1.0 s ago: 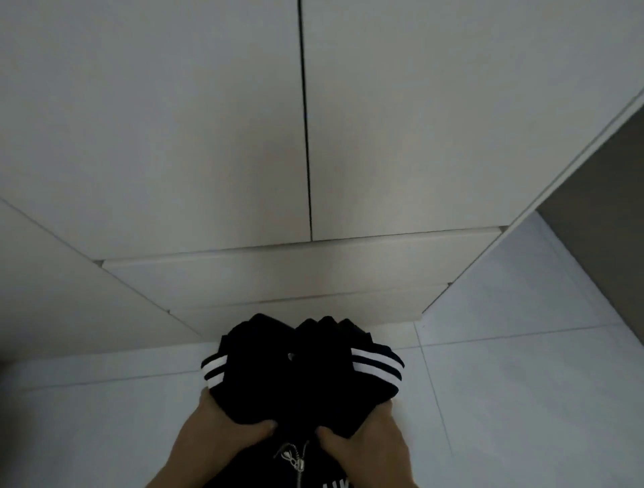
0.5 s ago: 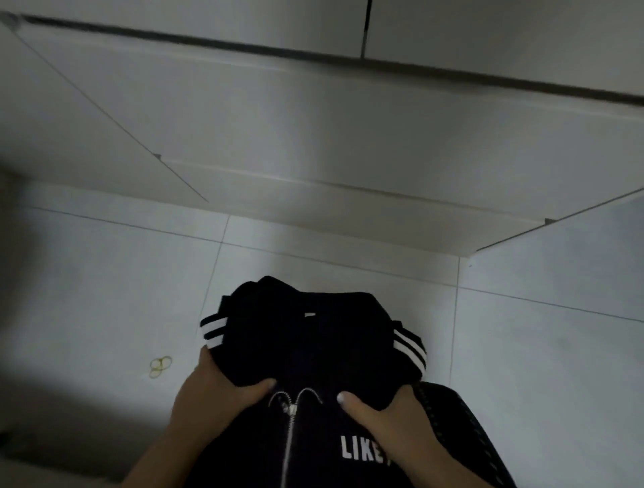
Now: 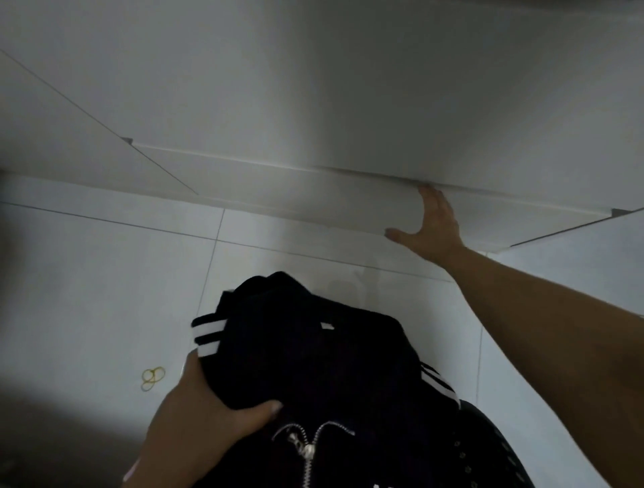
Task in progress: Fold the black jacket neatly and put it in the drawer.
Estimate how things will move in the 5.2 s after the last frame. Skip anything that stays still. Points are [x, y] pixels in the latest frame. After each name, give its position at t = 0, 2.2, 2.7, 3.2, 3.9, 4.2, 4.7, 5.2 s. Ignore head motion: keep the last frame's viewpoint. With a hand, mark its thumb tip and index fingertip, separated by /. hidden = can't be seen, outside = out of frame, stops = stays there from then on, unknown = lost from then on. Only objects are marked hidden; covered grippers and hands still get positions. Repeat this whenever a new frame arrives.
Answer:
black jacket with white stripes: [324, 392] [298, 465] [471, 355] [464, 270] [462, 242] [460, 247] [467, 249] [459, 246]
white wardrobe drawer: [352, 201] [392, 279] stops
left hand: [283, 401]/[221, 330] [262, 457]/[199, 388] [421, 344]/[341, 286] [447, 270]/[404, 236] [434, 212]/[414, 199] [430, 222]/[421, 215] [448, 232]/[442, 206] [435, 205]/[422, 192]
right hand: [384, 232]/[422, 187] [337, 448]/[387, 388] [487, 366]/[567, 308] [481, 282]/[531, 250] [493, 240]/[525, 228] [491, 245]/[523, 235] [509, 224]/[520, 219] [510, 225]/[531, 231]

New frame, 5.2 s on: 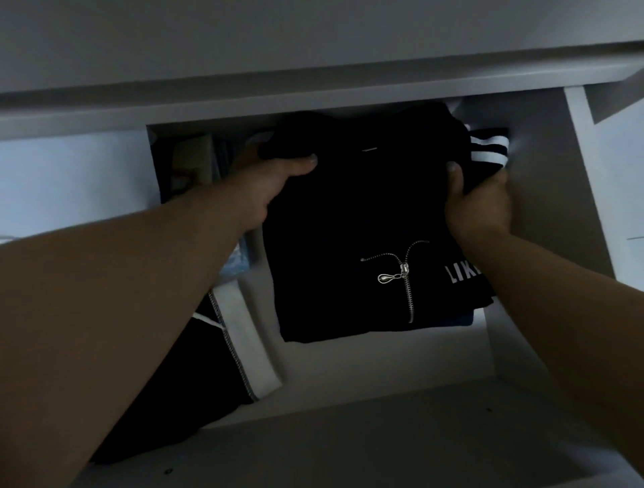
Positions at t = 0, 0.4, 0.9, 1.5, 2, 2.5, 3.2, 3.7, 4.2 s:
black jacket with white stripes: [380, 223] [376, 226] [370, 221] [363, 215] [363, 218] [363, 217] [354, 216] [339, 188] [339, 188]
white wardrobe drawer: [287, 317] [287, 317] [287, 317] [287, 317] [287, 317] [287, 317] [287, 317] [201, 310] [151, 218]
left hand: [317, 161]/[293, 146] [320, 172]/[251, 135] [311, 288]/[295, 278] [305, 299]/[304, 291] [387, 224]/[304, 157] [347, 188]/[274, 121] [353, 288]/[325, 192] [45, 478]/[44, 465] [25, 341]/outside
right hand: [452, 162]/[487, 162] [453, 196]/[478, 205] [470, 258]/[473, 282] [453, 275]/[448, 276] [418, 147]/[438, 116] [416, 134]/[431, 106] [348, 268]/[358, 192] [434, 399]/[443, 410] [365, 304]/[421, 241]

